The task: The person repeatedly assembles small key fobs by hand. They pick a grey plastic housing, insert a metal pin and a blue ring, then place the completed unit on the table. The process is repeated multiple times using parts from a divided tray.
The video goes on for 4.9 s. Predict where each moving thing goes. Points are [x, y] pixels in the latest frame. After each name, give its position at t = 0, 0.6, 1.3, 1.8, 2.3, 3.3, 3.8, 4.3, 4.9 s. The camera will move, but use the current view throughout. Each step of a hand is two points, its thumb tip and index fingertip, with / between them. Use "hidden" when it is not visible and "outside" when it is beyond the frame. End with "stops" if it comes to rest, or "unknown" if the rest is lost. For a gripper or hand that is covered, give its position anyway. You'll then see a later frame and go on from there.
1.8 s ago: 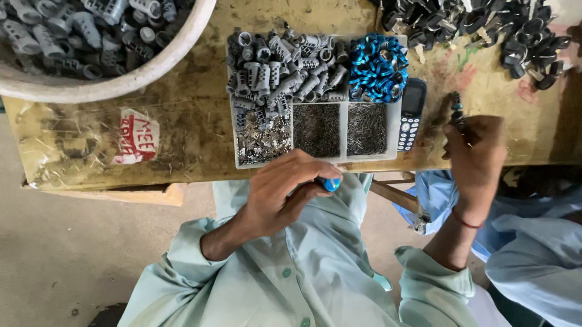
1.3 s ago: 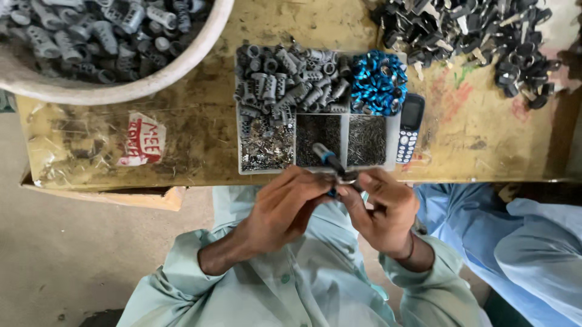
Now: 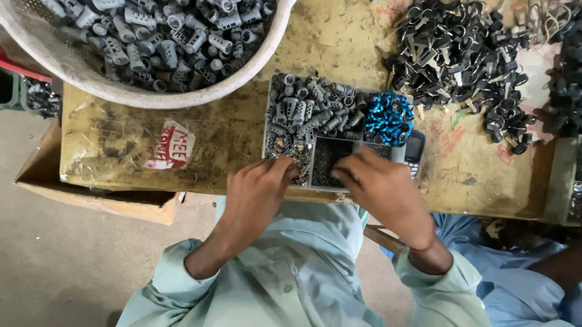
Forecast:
left hand: [292, 172]/[290, 169] [287, 179]/[286, 171] [330, 187]/[336, 180] [336, 199]/[338, 195] [340, 194]/[341, 192] [341, 203]/[346, 200] [340, 202]/[343, 199] [336, 200]/[340, 196] [330, 203]/[333, 204]
right hand: [346, 178]/[346, 164] [329, 178]/[333, 171] [348, 186]/[338, 188] [345, 194]/[350, 176] [384, 186]/[391, 179] [356, 209]/[358, 202] [358, 206]/[359, 200] [349, 203]/[360, 194] [362, 122]/[367, 118]

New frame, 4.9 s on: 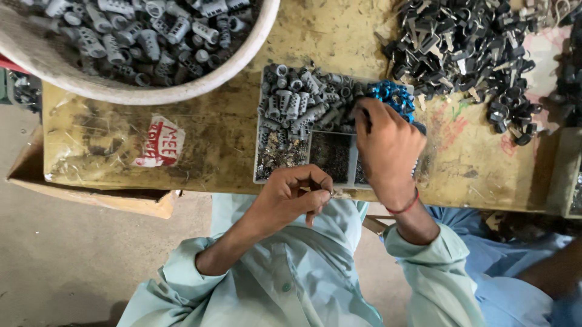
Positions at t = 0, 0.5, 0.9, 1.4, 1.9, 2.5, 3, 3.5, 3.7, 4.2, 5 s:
grey lock cylinder housing: hidden [349, 184] [344, 189] [339, 187] [330, 180] [332, 180] [342, 180] [338, 189] [336, 185] [332, 172] [332, 183]
blue metal cap ring: hidden hidden hidden hidden hidden [381, 119] [356, 180] [344, 190] [342, 197] [338, 173] [339, 183]
left hand: [324, 194]/[327, 195] [328, 194]/[331, 194] [331, 192]/[328, 191] [338, 196]/[339, 181] [329, 185]/[331, 176] [331, 185]/[334, 175] [321, 197]/[340, 185] [328, 202]/[341, 192] [337, 202]/[350, 182] [338, 179]/[344, 162] [331, 186]/[347, 171]
right hand: [357, 109]/[362, 105] [344, 191]/[344, 174] [361, 190]/[343, 180] [338, 198]/[342, 173] [370, 127]/[372, 118] [387, 119]/[389, 114] [362, 192]/[359, 172] [355, 193]/[353, 178] [351, 195]/[355, 175] [444, 79]/[455, 66] [398, 186]/[393, 178]

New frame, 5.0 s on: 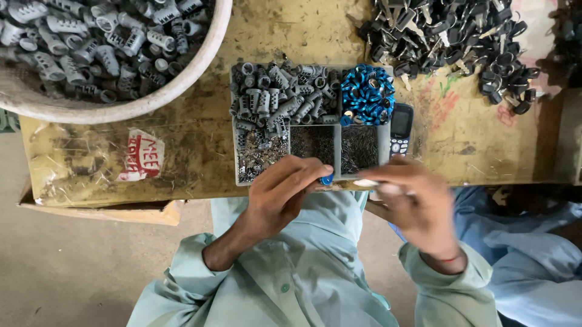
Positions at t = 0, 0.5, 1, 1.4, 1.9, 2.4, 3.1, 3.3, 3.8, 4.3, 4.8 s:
grey lock cylinder housing: [320, 180] [375, 147] [441, 107] stops
blue metal cap ring: [326, 179] [379, 150] [441, 116] stops
black keys on ring: [382, 185] [411, 158] [438, 134] stops
left hand: [316, 183]/[327, 167] [320, 206]/[324, 193] [270, 168]/[270, 163] [273, 164]/[264, 163] [267, 170]/[264, 162] [263, 170]/[262, 158] [306, 178]/[308, 166] [305, 178]/[307, 166] [307, 174]/[307, 164] [310, 182]/[317, 182] [316, 184]/[321, 180]
right hand: [384, 177]/[376, 169] [347, 215]/[324, 175] [443, 137]/[448, 118] [314, 163]/[312, 147] [313, 158]/[315, 151] [323, 155]/[324, 152] [317, 171]/[320, 167] [319, 172]/[321, 167] [320, 168]/[327, 162] [326, 181]/[324, 170] [330, 176]/[329, 166]

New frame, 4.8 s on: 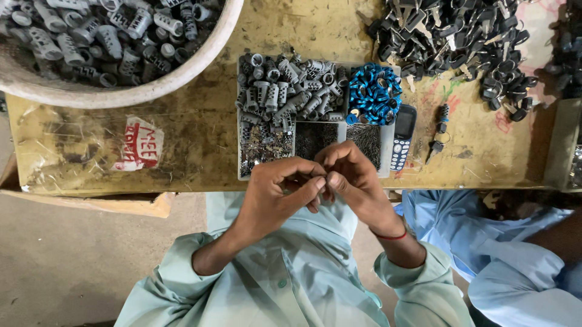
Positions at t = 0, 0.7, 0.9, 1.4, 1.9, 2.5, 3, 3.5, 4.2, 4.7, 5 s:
grey lock cylinder housing: hidden hidden hidden hidden hidden hidden [340, 127] [333, 179] [332, 179] [328, 183] [326, 189]
blue metal cap ring: hidden hidden hidden hidden hidden hidden hidden hidden hidden [356, 165] [334, 187]
left hand: [318, 182]/[322, 178] [320, 176]/[324, 172] [324, 177]/[328, 170] [320, 183]/[327, 178] [322, 187]/[323, 179] [313, 196]/[316, 195] [314, 183]/[318, 181] [320, 181]/[315, 182] [321, 186]/[322, 173] [325, 191]/[327, 177] [327, 196]/[326, 183]
right hand: [332, 174]/[331, 164] [368, 155]/[373, 148] [351, 173]/[355, 168] [337, 185]/[340, 180] [336, 187]/[337, 183] [324, 193]/[330, 173] [342, 141]/[343, 120] [342, 176]/[335, 164] [336, 189]/[341, 162] [358, 160]/[361, 150] [341, 194]/[347, 184]

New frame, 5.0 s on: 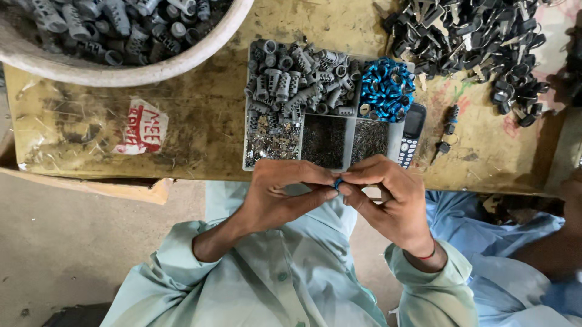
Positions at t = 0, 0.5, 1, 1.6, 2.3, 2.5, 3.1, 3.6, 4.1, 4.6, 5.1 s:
grey lock cylinder housing: [453, 113] [453, 113] [453, 113] [453, 113] [453, 113] [453, 113] [450, 114] [314, 146] [311, 156] hidden hidden
blue metal cap ring: [452, 121] [452, 121] [452, 121] [452, 121] [452, 121] [452, 121] [449, 122] [328, 148] [319, 161] hidden hidden
black keys on ring: [446, 140] [446, 140] [446, 140] [446, 140] [446, 140] [446, 140] [445, 143] [360, 157] [341, 176] hidden hidden
grey lock cylinder housing: [331, 184] [335, 202] [334, 204] [330, 214] [331, 191] [330, 189] [325, 185] [322, 175] [323, 188] hidden hidden
blue metal cap ring: [338, 183] [349, 201] [358, 177] [352, 164] [337, 188] [336, 187] [332, 186] [328, 176] [330, 189] hidden hidden
left hand: [332, 192]/[332, 179] [326, 203]/[331, 190] [327, 210]/[334, 197] [323, 222]/[329, 209] [324, 203]/[323, 201] [327, 203]/[334, 190] [330, 189]/[336, 173] [323, 183]/[328, 165] [323, 196]/[325, 183] [308, 204]/[301, 205] [263, 156]/[265, 150]
right hand: [345, 190]/[352, 181] [360, 201]/[359, 190] [360, 179]/[364, 169] [355, 167]/[358, 154] [346, 194]/[345, 181] [343, 201]/[345, 173] [438, 150]/[456, 144] [347, 177]/[381, 169] [323, 203]/[345, 177] [364, 169]/[357, 122] [333, 158]/[333, 145]

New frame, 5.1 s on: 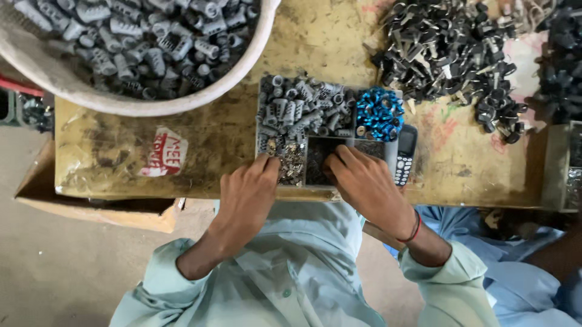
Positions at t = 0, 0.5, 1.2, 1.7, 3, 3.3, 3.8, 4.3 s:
left hand: [270, 179]/[273, 173] [282, 177]/[286, 166] [329, 190]/[332, 176] [328, 197]/[335, 186] [326, 197]/[333, 185] [327, 198]/[333, 186] [322, 201]/[336, 187] [323, 200]/[325, 196]
right hand: [335, 179]/[334, 167] [330, 167]/[332, 162] [342, 183]/[338, 184] [341, 193]/[338, 191] [342, 200]/[343, 190] [342, 201]/[344, 193] [341, 204]/[343, 194] [353, 192]/[355, 183]

